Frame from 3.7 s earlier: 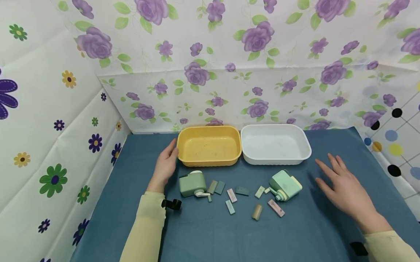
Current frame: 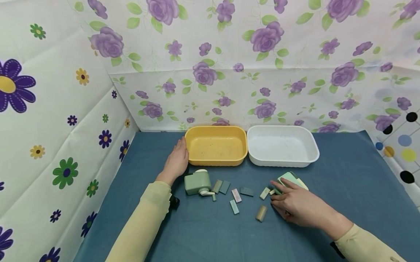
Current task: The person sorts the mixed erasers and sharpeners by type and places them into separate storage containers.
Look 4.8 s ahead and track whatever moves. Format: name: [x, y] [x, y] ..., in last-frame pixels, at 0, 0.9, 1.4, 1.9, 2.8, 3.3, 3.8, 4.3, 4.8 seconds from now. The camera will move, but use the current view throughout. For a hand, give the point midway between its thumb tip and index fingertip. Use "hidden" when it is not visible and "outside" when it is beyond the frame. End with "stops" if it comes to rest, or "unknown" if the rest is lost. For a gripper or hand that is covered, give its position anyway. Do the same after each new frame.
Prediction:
long pink eraser: hidden [276, 209] [272, 206] [264, 198] [246, 185] [231, 173] [224, 164] [217, 153] [210, 149]
right hand: [279, 211] [270, 205] [267, 205] [258, 197] [240, 183] [227, 173] [219, 164] [213, 154] [206, 153]

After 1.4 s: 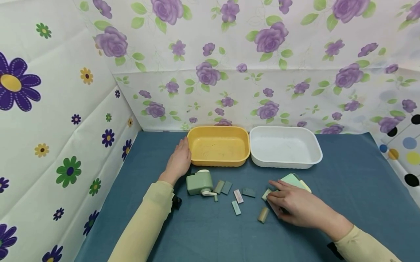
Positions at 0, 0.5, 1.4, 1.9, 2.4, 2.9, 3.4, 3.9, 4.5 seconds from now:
long pink eraser: [274, 207] [266, 200] [249, 186] [234, 174] [226, 164] [219, 153] [212, 149] [205, 149] [201, 151]
right hand: [270, 206] [260, 198] [243, 184] [229, 174] [221, 164] [215, 155] [208, 153] [202, 153] [197, 154]

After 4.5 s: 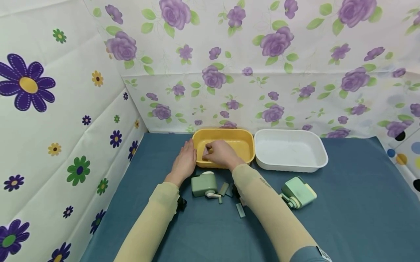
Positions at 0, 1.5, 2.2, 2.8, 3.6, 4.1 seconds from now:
right hand: [202, 156] [197, 153] [198, 152] [196, 149] [204, 148] [216, 153]

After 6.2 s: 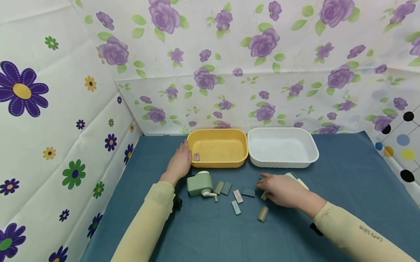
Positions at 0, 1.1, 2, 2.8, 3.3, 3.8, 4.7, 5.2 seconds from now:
pale green eraser: [264, 196] [263, 196] [263, 196] hidden hidden hidden [255, 189] [250, 187]
right hand: [258, 189] [258, 195] [257, 195] [257, 194] [256, 192] [257, 193] [251, 188] [246, 186]

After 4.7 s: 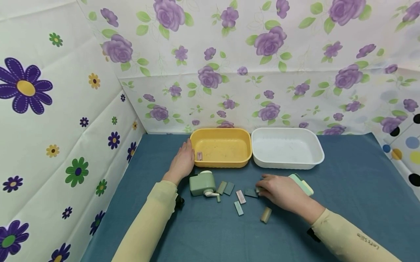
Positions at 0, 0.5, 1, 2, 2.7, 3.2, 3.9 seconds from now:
pale green eraser: [258, 190] [254, 188] [246, 182] [235, 175] [222, 171] [219, 168] [218, 160]
right hand: [254, 189] [249, 186] [241, 181] [230, 176] [218, 172] [215, 169] [212, 161]

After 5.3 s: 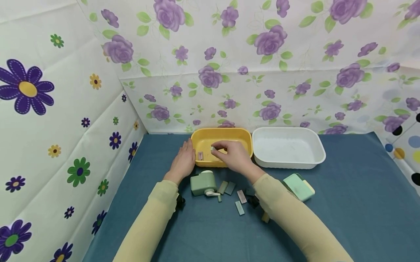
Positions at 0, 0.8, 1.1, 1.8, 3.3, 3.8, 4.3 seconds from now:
pale green eraser: [213, 148] [216, 143] [218, 143] [215, 146] [209, 155] stops

